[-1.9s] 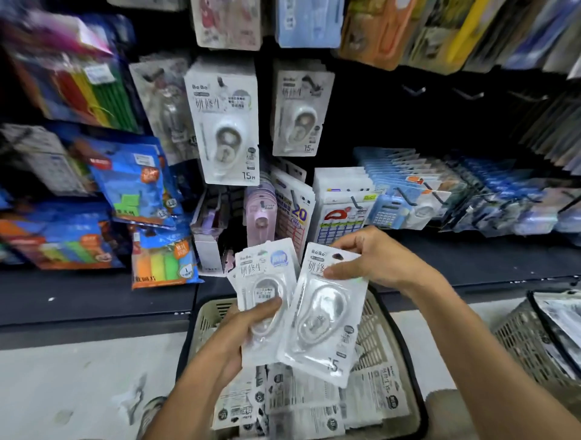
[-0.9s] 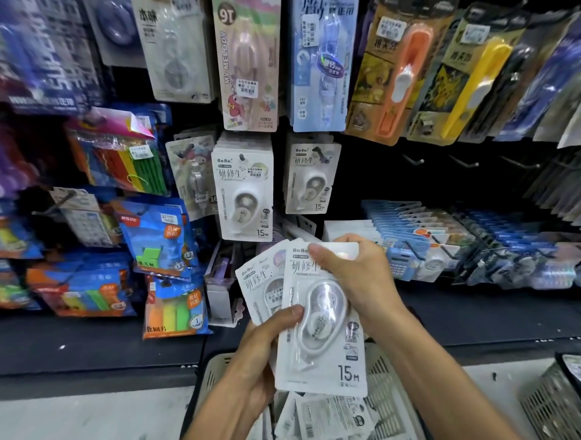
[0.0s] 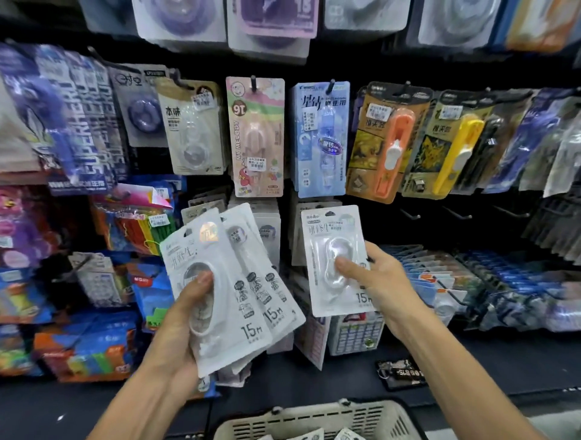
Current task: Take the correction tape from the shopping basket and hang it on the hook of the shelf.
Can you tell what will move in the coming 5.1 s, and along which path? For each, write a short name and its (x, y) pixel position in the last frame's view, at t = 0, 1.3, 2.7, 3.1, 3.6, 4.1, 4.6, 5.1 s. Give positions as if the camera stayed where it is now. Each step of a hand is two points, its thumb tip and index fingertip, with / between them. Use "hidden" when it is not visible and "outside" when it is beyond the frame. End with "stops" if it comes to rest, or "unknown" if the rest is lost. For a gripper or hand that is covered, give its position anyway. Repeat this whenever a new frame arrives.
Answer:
white correction tape pack: (337, 260) (318, 217) hidden hidden hidden hidden hidden hidden
white correction tape pack: (213, 292) (290, 272) (305, 262) (342, 266) (323, 238) hidden hidden hidden
white correction tape pack: (263, 277) (280, 333) (266, 294) (256, 294) (277, 294) (335, 267) (342, 265) (317, 265)
white correction tape pack: hidden hidden hidden (235, 219) (252, 224) (255, 264) (257, 263) (252, 247)
left hand: (211, 281)/(230, 273) (292, 279)/(281, 257) (284, 286)/(270, 261) (265, 285)/(245, 255) (294, 289)/(262, 264) (247, 272)/(252, 259) (248, 269)/(248, 256) (288, 274)/(280, 248)
right hand: (335, 260)/(337, 242) (323, 278)/(323, 287) (322, 290)/(320, 295) (361, 286)/(355, 276) (295, 324)/(296, 304) (352, 287)/(340, 271) (353, 288)/(353, 264) (314, 285)/(328, 247)

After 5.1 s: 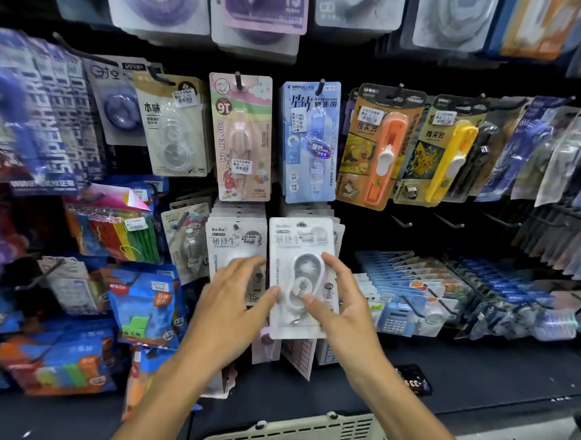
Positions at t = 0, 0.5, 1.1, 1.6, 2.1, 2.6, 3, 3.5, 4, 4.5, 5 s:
white correction tape pack: (303, 277) (318, 276) (310, 243) (296, 247) hidden hidden hidden hidden hidden hidden hidden
white correction tape pack: (237, 254) (236, 260) (237, 260) (235, 256) (240, 307) stops
left hand: (273, 284)/(266, 255) (261, 297)/(257, 250) (260, 299)/(258, 252) (251, 328)/(254, 277) outside outside outside outside (270, 430)/outside outside outside
right hand: (301, 297)/(316, 256) (321, 291)/(333, 254) (319, 284)/(306, 247) (298, 331)/(291, 293) outside outside outside outside/(330, 439) outside outside outside

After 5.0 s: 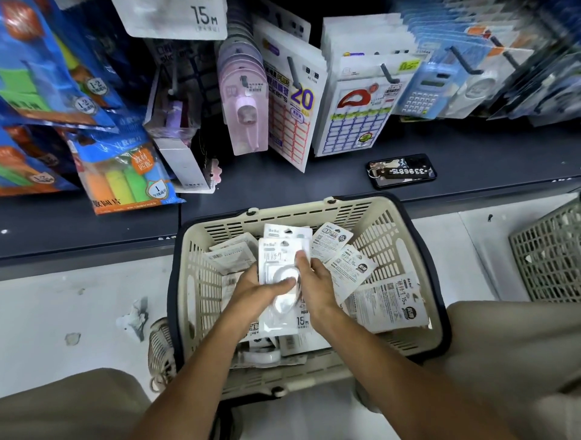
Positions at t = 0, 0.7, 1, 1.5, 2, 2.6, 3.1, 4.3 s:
white correction tape pack: (283, 283) (263, 286) (253, 286) (249, 279) (238, 282) hidden hidden hidden
white correction tape pack: hidden (319, 273) (315, 273) (307, 260) (268, 288) (246, 286) (248, 269) (247, 243)
yellow correction tape pack: (304, 341) (304, 341) (304, 341) (304, 341) (304, 341) (282, 291) (262, 313) (269, 309)
white correction tape pack: (389, 304) (389, 304) (389, 304) (389, 304) (389, 304) (389, 304) (389, 304) (369, 287)
left hand: (295, 283)/(286, 263) (278, 285)/(256, 270) (268, 285)/(250, 271) (264, 271)/(246, 261) (258, 255)/(260, 253) (261, 294)/(241, 267) (261, 271)/(271, 279) (291, 274)/(273, 257)
right hand: (300, 253)/(293, 264) (326, 282)/(335, 272) (335, 285)/(344, 253) (323, 239)/(312, 226) (278, 245)/(276, 247) (312, 289)/(302, 281) (266, 282)/(265, 259) (367, 225)/(352, 227)

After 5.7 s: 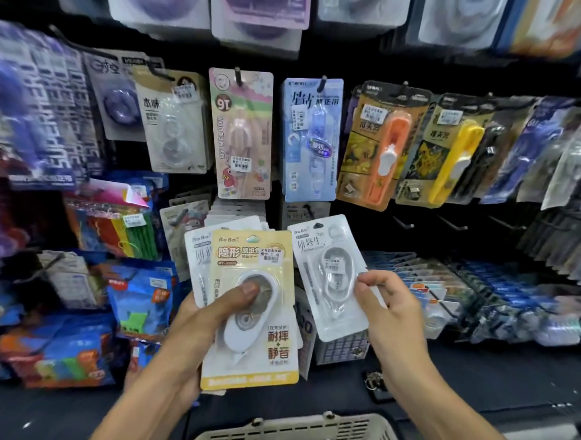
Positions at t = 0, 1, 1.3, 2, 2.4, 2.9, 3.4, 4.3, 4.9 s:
white correction tape pack: hidden hidden hidden hidden hidden hidden hidden (244, 301) (226, 279)
white correction tape pack: hidden hidden hidden hidden hidden hidden (268, 293) (296, 274) (321, 288)
white correction tape pack: (204, 259) (290, 281) (299, 286) (280, 286) (276, 286) (273, 284) (331, 272) (315, 239) (305, 219)
yellow correction tape pack: (251, 308) (407, 262) (398, 252) (368, 232) (354, 240) (364, 233) stops
white correction tape pack: (333, 277) (313, 234) (313, 234) (313, 234) (313, 234) (313, 234) (313, 234) hidden hidden
left hand: (262, 302)/(258, 277) (303, 291)/(294, 267) (309, 296)/(298, 272) (292, 295)/(280, 270) (296, 297)/(272, 265) (296, 290)/(274, 265) (266, 285)/(253, 265) (262, 279)/(255, 258) (219, 261)/(211, 249)
right hand: (357, 282)/(355, 281) (431, 284)/(425, 279) (431, 286)/(454, 271) (392, 221)/(396, 227) (379, 224)/(383, 229) (313, 288)/(313, 287) (348, 295)/(347, 274) (323, 285)/(319, 297) (354, 291)/(346, 300)

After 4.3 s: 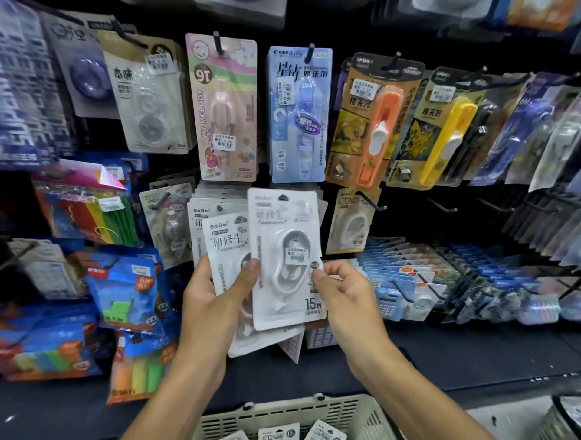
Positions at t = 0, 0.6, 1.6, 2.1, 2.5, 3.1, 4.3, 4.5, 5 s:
white correction tape pack: (231, 286) (211, 264) (219, 242) (222, 239) (219, 241) (229, 300) stops
white correction tape pack: (286, 259) (313, 272) (303, 261) (313, 246) (299, 236) (300, 219) stops
white correction tape pack: (305, 222) (295, 201) hidden hidden hidden hidden hidden hidden hidden
left hand: (249, 262)/(242, 241) (203, 244)/(195, 232) (272, 256)/(268, 244) (238, 280)/(242, 237) (233, 286)/(239, 241) outside outside outside outside
right hand: (313, 268)/(309, 280) (345, 273)/(336, 283) (294, 261)/(303, 228) (317, 262)/(308, 227) (309, 271)/(289, 245) outside outside outside outside

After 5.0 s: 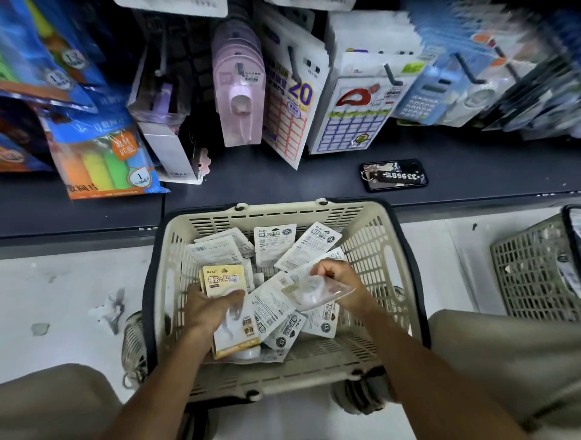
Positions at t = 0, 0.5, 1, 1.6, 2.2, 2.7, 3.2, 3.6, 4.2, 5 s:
yellow correction tape pack: (231, 308) (243, 359) (227, 353) hidden hidden outside (361, 46) (331, 44) (367, 51) outside
yellow correction tape pack: (316, 290) (248, 310) (226, 305) (258, 275) hidden hidden (272, 1) outside outside outside
yellow correction tape pack: (271, 304) (268, 300) (266, 297) (223, 268) hidden hidden hidden outside hidden hidden
yellow correction tape pack: (331, 259) (331, 259) (331, 259) (311, 248) hidden outside hidden hidden hidden hidden
left hand: (242, 295)/(221, 288) (261, 294)/(253, 292) (241, 292)/(226, 291) (245, 262)/(228, 247) outside outside unknown
right hand: (314, 277)/(315, 279) (282, 304)/(268, 258) (284, 306)/(288, 284) (322, 241)/(316, 244) outside outside outside outside outside outside

